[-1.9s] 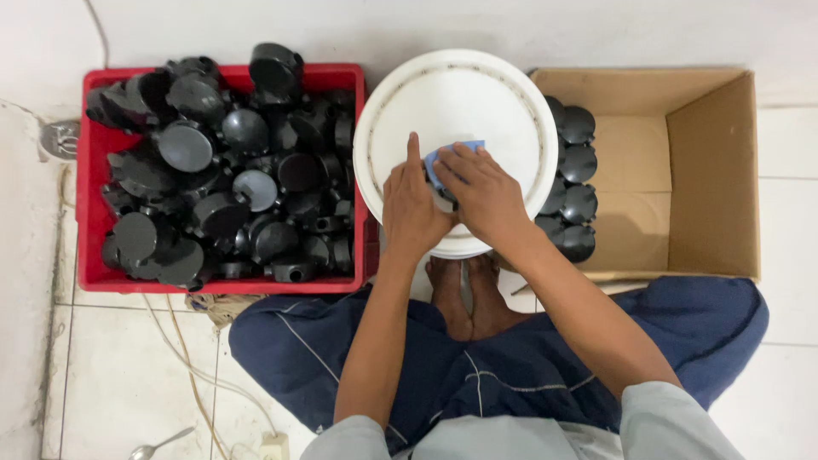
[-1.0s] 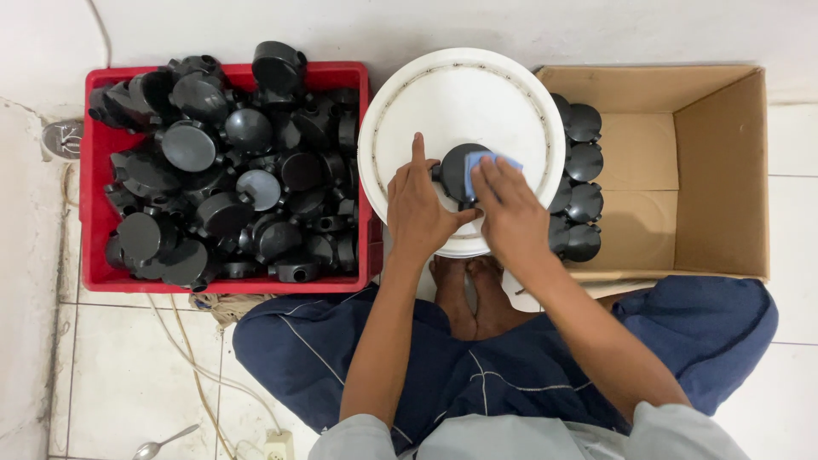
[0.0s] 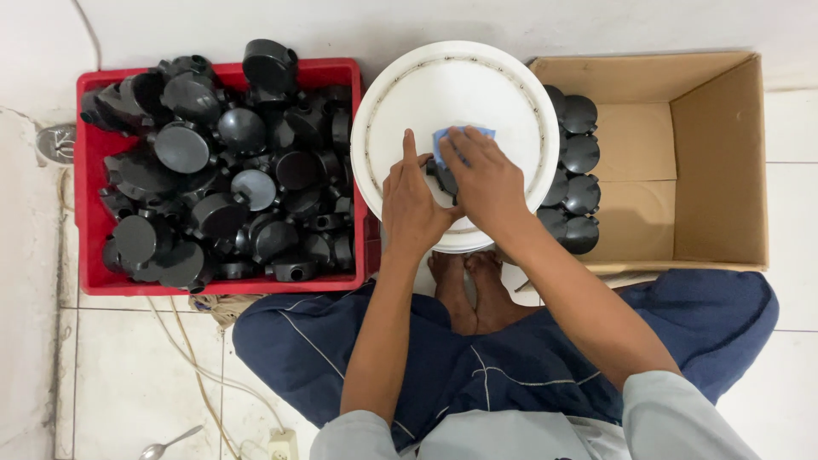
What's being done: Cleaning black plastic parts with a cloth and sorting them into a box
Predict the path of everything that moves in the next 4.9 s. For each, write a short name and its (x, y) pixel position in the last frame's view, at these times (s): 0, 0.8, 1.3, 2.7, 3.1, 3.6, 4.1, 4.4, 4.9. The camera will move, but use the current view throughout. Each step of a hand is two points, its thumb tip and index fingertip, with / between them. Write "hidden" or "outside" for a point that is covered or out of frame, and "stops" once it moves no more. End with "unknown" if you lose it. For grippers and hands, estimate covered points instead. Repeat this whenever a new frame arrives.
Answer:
blue cloth: (459, 142) (451, 164) (459, 145) (468, 143) (465, 180) (491, 165) (460, 154) (464, 142) (535, 168)
left hand: (465, 205)/(404, 133) (456, 200)/(402, 137) (468, 205)/(406, 134) (472, 209)/(412, 134) (459, 198)/(414, 136) (475, 207)/(415, 135) (470, 208)/(419, 136) (472, 206)/(423, 135) (457, 208)/(458, 153)
right hand: (462, 158)/(443, 144) (456, 194)/(432, 183) (467, 167)/(443, 150) (477, 166)/(452, 148) (469, 205)/(445, 194) (505, 191)/(483, 164) (467, 177)/(444, 162) (488, 163)/(463, 140) (540, 178)/(538, 147)

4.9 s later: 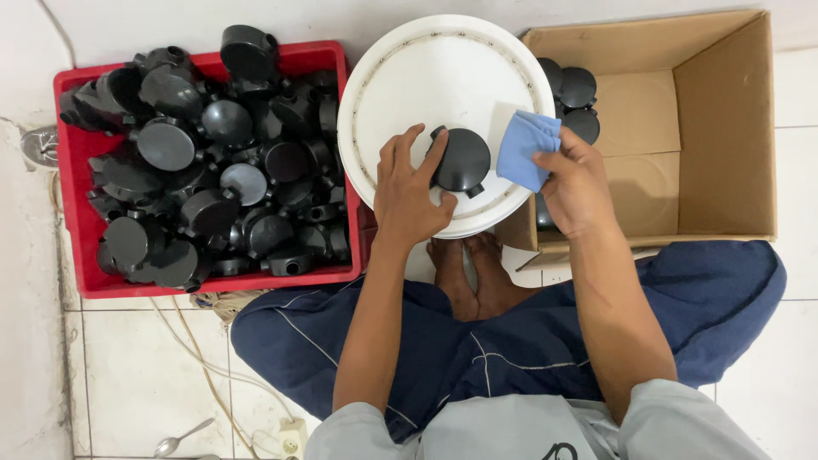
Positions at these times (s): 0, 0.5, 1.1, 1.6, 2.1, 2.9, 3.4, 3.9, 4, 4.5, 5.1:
blue cloth: (527, 148) (517, 145) (502, 119) (488, 126) (471, 131) (473, 121) (467, 122) (470, 121) (485, 127) (489, 130) (518, 163)
left hand: (448, 194)/(446, 136) (473, 191)/(447, 136) (472, 190)/(449, 135) (464, 192)/(459, 140) (474, 197)/(456, 145) (468, 187)/(450, 137) (467, 185)/(447, 134) (466, 186)/(445, 136) (465, 185)/(445, 137) (466, 184)/(445, 138) (460, 182)/(429, 123)
right hand: (532, 158)/(529, 125) (519, 155)/(523, 149) (504, 131)/(505, 122) (498, 136)/(484, 122) (482, 133)/(464, 124) (486, 128)/(468, 118) (482, 131)/(464, 116) (485, 130)/(469, 121) (505, 143)/(490, 136) (498, 148)/(492, 138) (529, 164)/(521, 150)

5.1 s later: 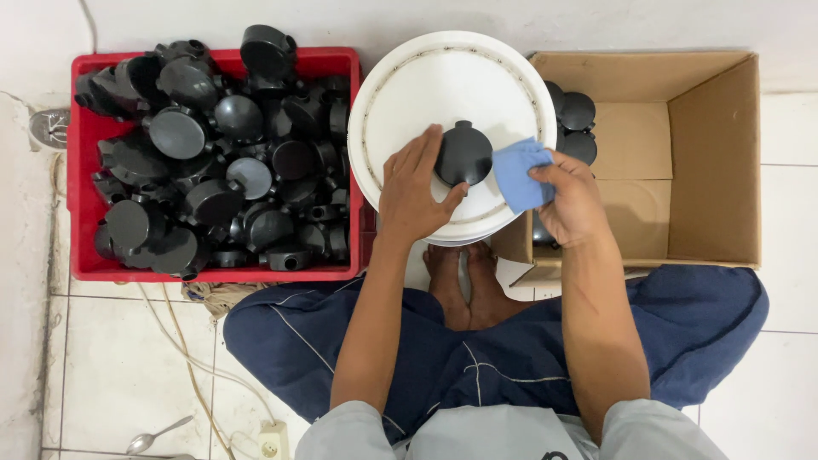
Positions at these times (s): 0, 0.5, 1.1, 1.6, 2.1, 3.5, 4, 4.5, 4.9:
round black plastic junction box: (463, 155) (457, 159) (460, 167) (461, 165) (455, 169) (466, 163) (447, 156) (447, 162) (445, 167)
blue cloth: (521, 174) (507, 168) (492, 162) (498, 175) (491, 158) (497, 175) (523, 160) (453, 162) (451, 157)
left hand: (466, 187)/(440, 128) (456, 189)/(435, 131) (459, 196)/(453, 147) (458, 194)/(453, 147) (460, 196)/(453, 147) (457, 196)/(448, 146) (455, 180)/(435, 140) (446, 188)/(436, 158) (448, 187)/(440, 160)
right hand: (532, 175)/(525, 161) (508, 172)/(505, 159) (507, 176)/(483, 151) (518, 188)/(493, 158) (504, 177)/(468, 159) (511, 173)/(497, 158) (509, 160)/(513, 143) (461, 181)/(425, 168) (466, 180)/(421, 168)

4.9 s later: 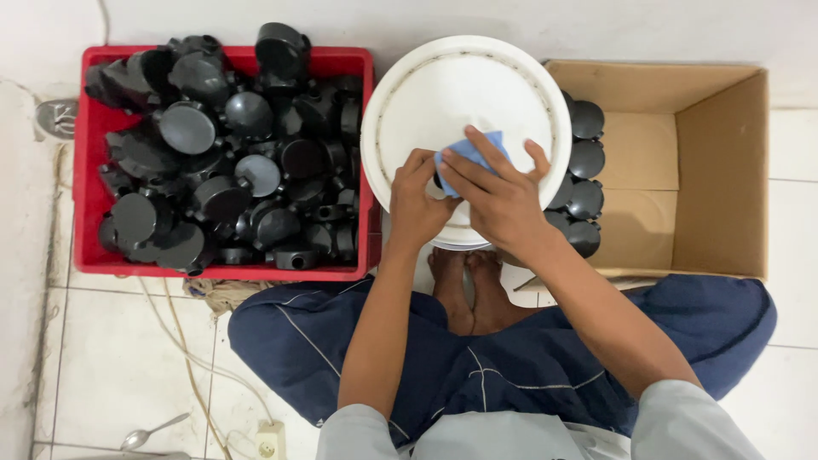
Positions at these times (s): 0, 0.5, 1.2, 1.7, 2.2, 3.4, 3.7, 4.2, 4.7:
round black plastic junction box: (460, 170) (470, 168) (469, 163) (472, 150) (469, 152) (475, 165) (477, 164) (475, 161) (488, 157)
blue cloth: (469, 160) (498, 175) (495, 173) (528, 173) (513, 187) (519, 178) (528, 181) (514, 188) (536, 168)
left hand: (462, 190)/(455, 162) (476, 190)/(469, 157) (477, 186)/(460, 152) (479, 166)/(483, 141) (479, 169)/(486, 149) (471, 188)/(478, 150) (477, 182)/(486, 163) (481, 181)/(477, 156) (472, 179)/(478, 144)
right hand: (483, 183)/(439, 170) (512, 190)/(482, 170) (513, 188)/(478, 165) (527, 169)/(526, 157) (507, 186)/(506, 176) (514, 172)/(506, 162) (518, 173)/(524, 176) (513, 182)/(501, 179) (537, 167)/(529, 156)

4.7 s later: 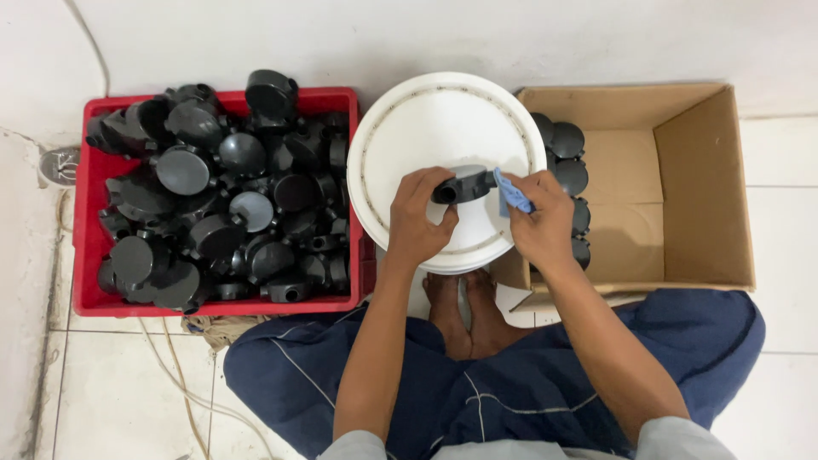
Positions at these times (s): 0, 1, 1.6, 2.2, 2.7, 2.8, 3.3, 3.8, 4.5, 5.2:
blue cloth: (511, 193) (514, 174) (480, 193) (487, 186) (490, 203) (490, 188) (490, 204) (464, 199) (461, 200) (458, 192)
left hand: (451, 207)/(453, 175) (453, 216)/(462, 186) (472, 230)/(441, 161) (470, 229)/(442, 162) (470, 225)/(440, 161) (471, 225)/(441, 161) (468, 224)/(441, 161) (461, 222)/(439, 163) stops
right hand: (513, 192)/(504, 182) (516, 182)/(504, 156) (493, 209)/(473, 194) (506, 205)/(480, 183) (509, 224)/(478, 206) (508, 210)/(482, 188) (507, 223)/(478, 209) (478, 220)/(449, 205) (471, 222)/(442, 208) (467, 213)/(436, 196)

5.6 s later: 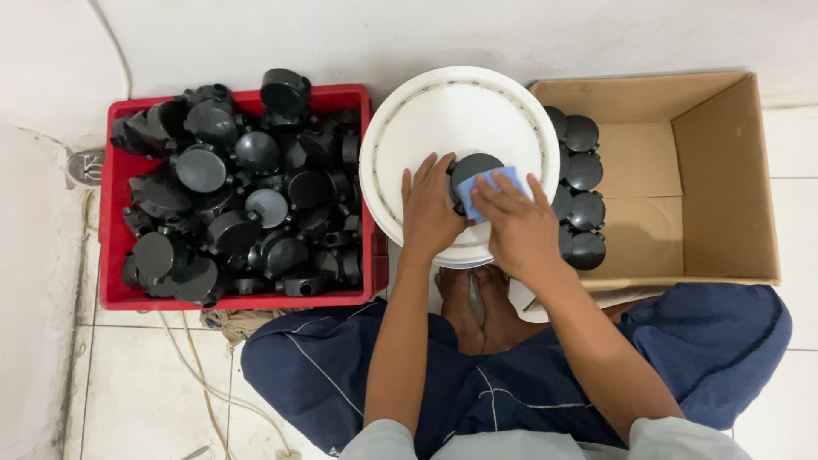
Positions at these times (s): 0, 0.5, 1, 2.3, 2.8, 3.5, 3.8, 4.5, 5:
round black plastic junction box: (477, 183) (477, 181) (473, 184) (456, 170) (451, 172) (457, 172) (441, 169) (614, 192) (627, 170)
blue cloth: (487, 192) (495, 180) (483, 164) (461, 163) (449, 168) (479, 191) (500, 178) (510, 180) (510, 180)
left hand: (474, 224)/(453, 158) (480, 221)/(453, 157) (485, 219)/(463, 151) (422, 161)/(448, 154) (427, 167)/(434, 149) (415, 169)/(427, 147) (409, 172)/(403, 154) (594, 185)/(582, 162) (610, 193)/(592, 171)
right hand: (499, 218)/(472, 194) (507, 208)/(483, 178) (506, 184)/(481, 160) (479, 178)/(453, 170) (459, 189)/(433, 179) (492, 212)/(466, 198) (508, 200)/(486, 178) (633, 214)/(646, 179) (642, 183)/(653, 169)

